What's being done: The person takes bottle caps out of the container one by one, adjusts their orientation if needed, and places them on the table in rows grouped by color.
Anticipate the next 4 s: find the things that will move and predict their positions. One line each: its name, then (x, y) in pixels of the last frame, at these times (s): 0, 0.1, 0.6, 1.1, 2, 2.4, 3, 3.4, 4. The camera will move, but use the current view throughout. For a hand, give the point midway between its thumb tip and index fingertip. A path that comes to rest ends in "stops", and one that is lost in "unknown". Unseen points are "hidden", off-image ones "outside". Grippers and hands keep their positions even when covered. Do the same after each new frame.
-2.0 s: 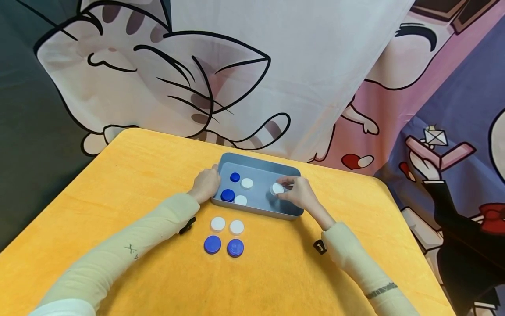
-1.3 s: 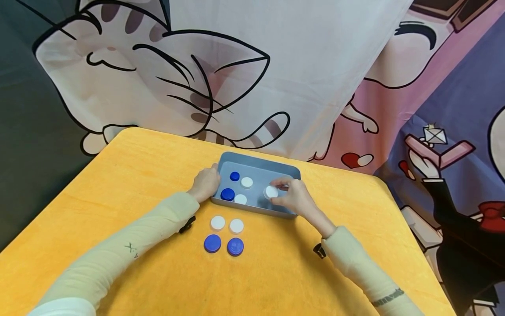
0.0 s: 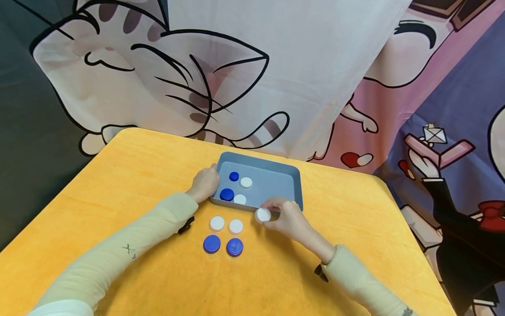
white bottle cap: (264, 215) (263, 217) (257, 224) (256, 227) stops
right hand: (260, 218) (259, 220) (254, 228) (252, 232) (253, 233) (252, 232) (251, 221) (251, 209) (248, 193)

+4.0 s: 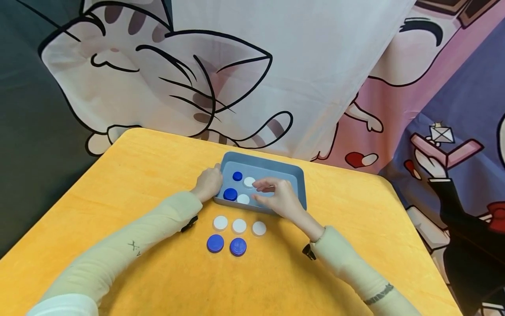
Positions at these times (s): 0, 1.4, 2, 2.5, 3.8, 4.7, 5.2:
large blue bottle cap: (230, 194) (230, 194) (230, 194) (230, 193) (237, 188) (254, 210) (257, 236)
right hand: (251, 193) (232, 189) (228, 194) (228, 194) (234, 189) (251, 213) (255, 239)

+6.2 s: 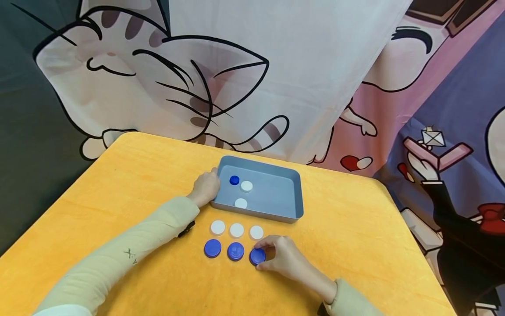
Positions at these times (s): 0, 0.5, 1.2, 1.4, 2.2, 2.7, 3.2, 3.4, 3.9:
right hand: (254, 260) (255, 261) (254, 260) (255, 257) (261, 211) (257, 200) (253, 195) (250, 194) (244, 199)

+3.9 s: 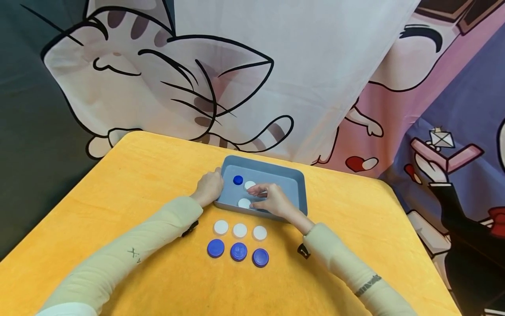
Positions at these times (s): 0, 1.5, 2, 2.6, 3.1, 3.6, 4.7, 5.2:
white bottle cap: (245, 204) (244, 203) (245, 204) (249, 201) (257, 198) (266, 202) (280, 231) (280, 236)
right hand: (248, 200) (243, 205) (243, 205) (247, 203) (256, 200) (265, 204) (279, 236) (279, 240)

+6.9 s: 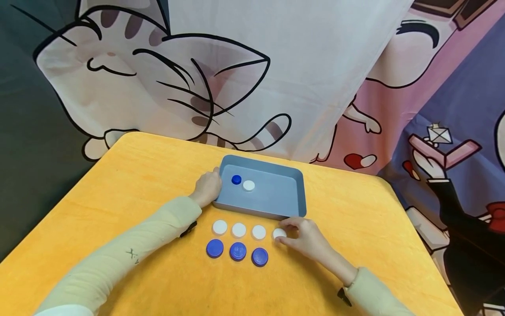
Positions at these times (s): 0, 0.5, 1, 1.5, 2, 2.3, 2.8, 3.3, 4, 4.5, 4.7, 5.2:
right hand: (277, 234) (274, 226) (266, 209) (255, 187) (248, 172) (246, 165) (242, 160) (238, 164) (234, 178) stops

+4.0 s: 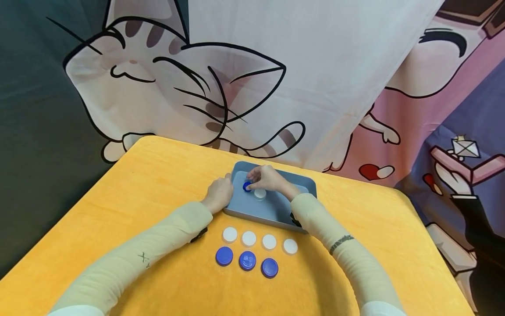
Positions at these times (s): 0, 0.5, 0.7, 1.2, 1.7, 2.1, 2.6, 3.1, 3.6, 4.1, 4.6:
small blue bottle cap: (247, 186) (247, 186) (247, 186) (248, 184) (251, 181) (255, 179) (262, 185) (272, 201) (286, 226) (294, 255) (292, 272)
right hand: (246, 184) (245, 188) (245, 188) (246, 186) (249, 181) (253, 181) (260, 187) (270, 203) (284, 230) (292, 259) (289, 278)

